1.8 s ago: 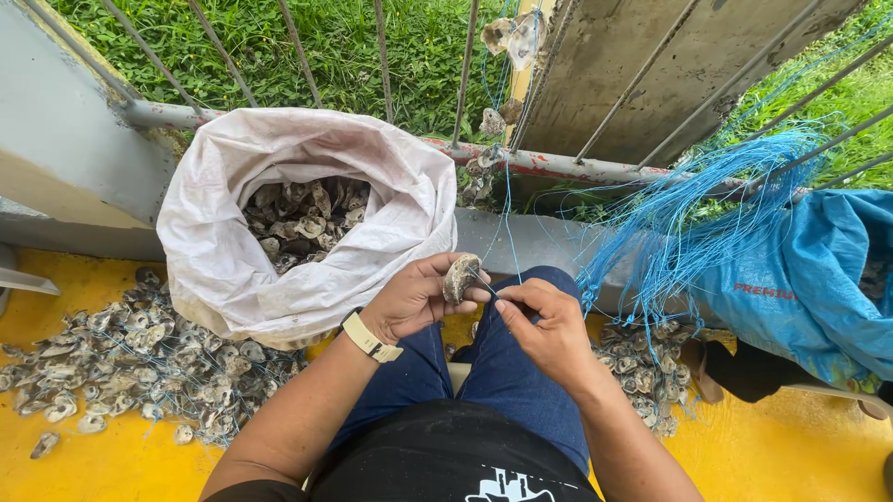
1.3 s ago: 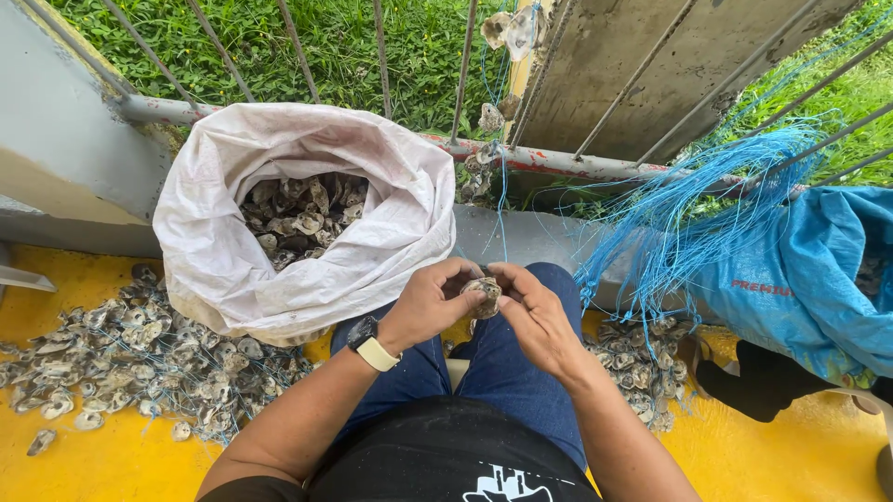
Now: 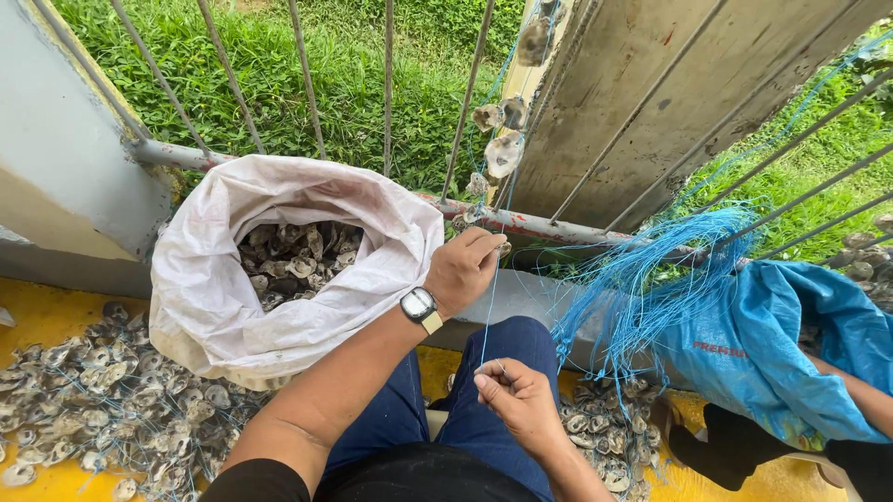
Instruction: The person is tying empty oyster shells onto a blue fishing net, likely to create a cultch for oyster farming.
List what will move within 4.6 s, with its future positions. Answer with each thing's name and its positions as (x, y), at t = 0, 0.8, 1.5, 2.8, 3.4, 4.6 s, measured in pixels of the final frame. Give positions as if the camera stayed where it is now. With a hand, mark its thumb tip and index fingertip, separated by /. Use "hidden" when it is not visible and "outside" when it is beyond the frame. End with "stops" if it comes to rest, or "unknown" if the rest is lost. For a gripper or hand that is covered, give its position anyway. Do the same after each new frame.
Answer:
round grey-brown oyster shell: (502, 250) (510, 243) (507, 273) (515, 277) (481, 197) (481, 197)
blue nylon string: (488, 318) (495, 308) (505, 223) (489, 307) (500, 280) (490, 259)
left hand: (496, 252)/(503, 238) (503, 243)/(508, 233) (508, 257)/(506, 246) (516, 263)/(517, 257) (484, 195)/(462, 167) (289, 269)/(290, 265)
right hand: (481, 379)/(476, 376) (487, 382)/(486, 383) (510, 232)/(510, 230) (496, 352)/(495, 347) (506, 310)/(511, 303) (483, 309)/(484, 300)

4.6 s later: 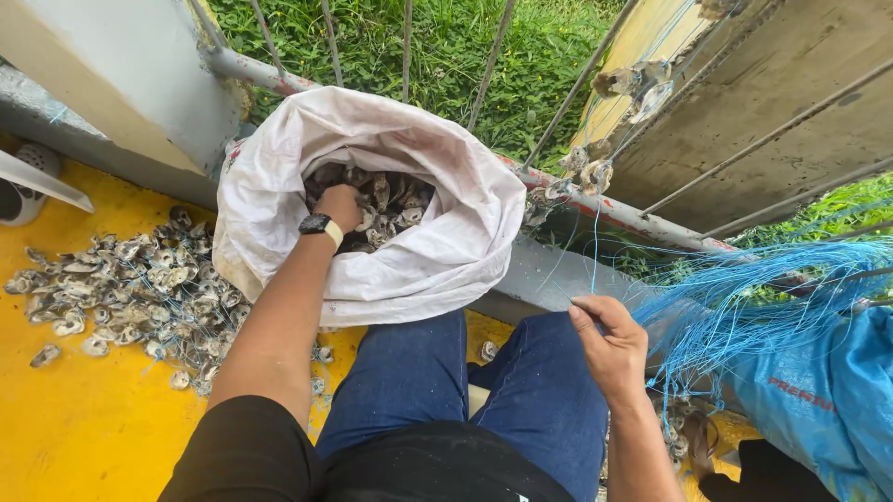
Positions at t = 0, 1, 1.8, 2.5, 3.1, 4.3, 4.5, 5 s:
small cream oyster shell: hidden hidden hidden hidden (382, 193) (510, 272) (519, 280) (538, 310)
blue nylon string: (594, 258) (589, 262) (592, 267) (590, 265) (586, 268) (588, 273) (598, 278) (578, 266)
left hand: (355, 211)/(356, 206) (365, 199)/(366, 187) (366, 210)/(364, 201) (419, 198)/(424, 192) (383, 197)/(382, 188) (500, 285)/(510, 262) (508, 293)/(519, 274) (522, 325)/(535, 276)
right hand: (573, 313)/(575, 303) (563, 315)/(564, 308) (570, 323)/(572, 314) (568, 322)/(569, 314) (564, 324)/(566, 315) (549, 323)/(552, 313) (555, 325)/(558, 317) (550, 323)/(548, 316)

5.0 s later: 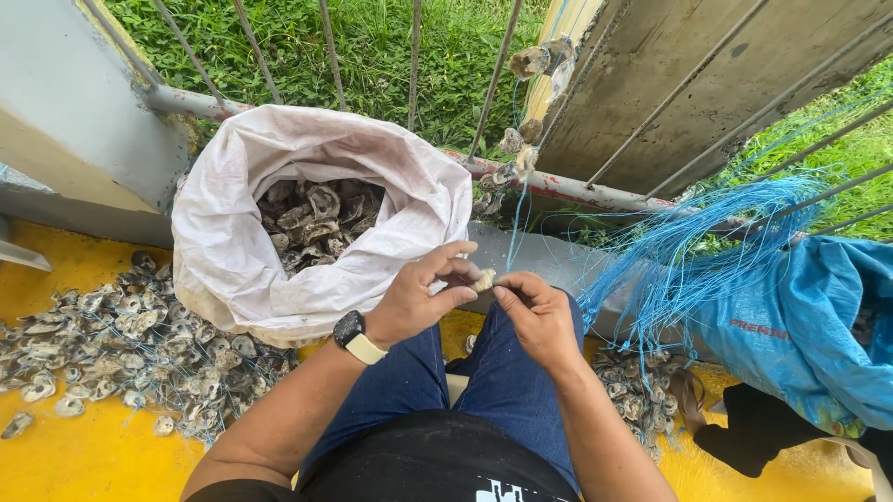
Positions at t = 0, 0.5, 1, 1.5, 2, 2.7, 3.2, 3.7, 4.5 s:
small cream oyster shell: (483, 280) (487, 298) (486, 308) (502, 300) (499, 296) (510, 311) (504, 302) (502, 301) (527, 276)
blue nylon string: (515, 234) (510, 231) (513, 248) (506, 248) (502, 258) (523, 275) (506, 264) (506, 265) (518, 277)
left hand: (468, 296)/(470, 247) (486, 298)/(492, 288) (493, 327)/(491, 297) (494, 294)/(502, 281) (489, 292)/(498, 280) (506, 301)/(506, 285) (493, 293)/(493, 284) (508, 302)/(509, 294) (306, 197)/(301, 194)
right hand: (498, 292)/(496, 286) (505, 294)/(500, 274) (489, 341)/(488, 322) (536, 335)/(530, 335) (499, 353)/(498, 352) (523, 262)/(515, 260) (508, 325)/(506, 315) (497, 347)/(497, 346) (526, 315)/(517, 304)

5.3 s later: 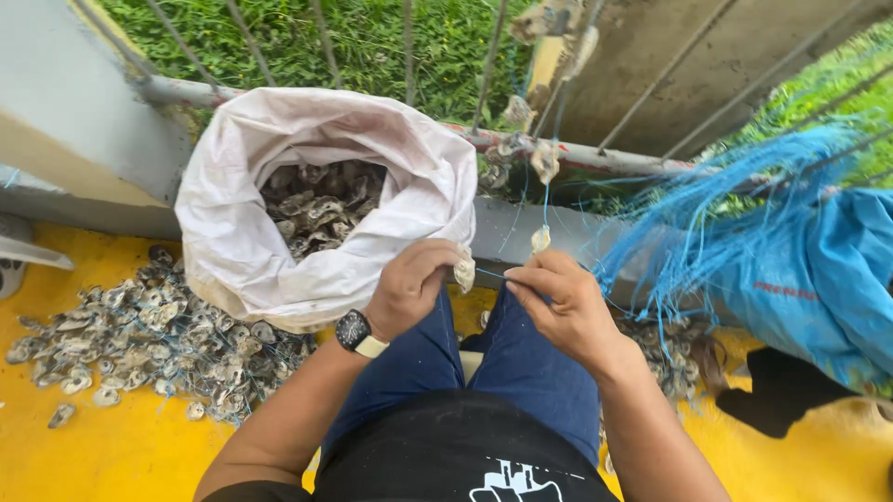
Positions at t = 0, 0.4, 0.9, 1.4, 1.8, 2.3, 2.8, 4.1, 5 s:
elongated pale oyster shell: (465, 271) (493, 290) (495, 296) (494, 301) (498, 319) (516, 302) (518, 324) (510, 306) (521, 301)
blue nylon string: (544, 212) (545, 218) (557, 217) (556, 219) (522, 270) (564, 230) (551, 221) (537, 223) (549, 238)
left hand: (444, 268)/(453, 259) (474, 287)/(485, 280) (477, 294)/(491, 285) (484, 295)/(492, 287) (492, 307)/(501, 296) (503, 312)/(512, 295) (508, 289)/(511, 280) (509, 293)/(524, 281) (504, 293)/(519, 283)
right hand: (514, 286)/(512, 275) (527, 311)/(527, 299) (532, 311)/(530, 301) (527, 317)/(527, 307) (516, 309)/(514, 303) (522, 293)/(520, 298) (518, 296)/(518, 289) (529, 285)/(528, 282) (535, 277)/(533, 285)

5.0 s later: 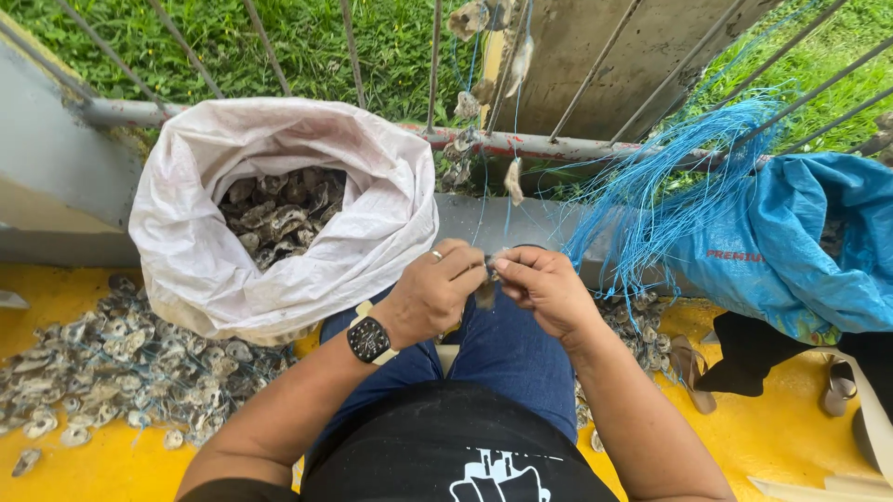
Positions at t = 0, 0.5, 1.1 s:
elongated pale oyster shell: (486, 289) (483, 297) (485, 315)
left hand: (467, 281)/(479, 269) (475, 270)/(476, 262) (479, 295)/(487, 283)
right hand: (498, 266)/(497, 275) (489, 276)/(487, 272) (493, 289)/(487, 284)

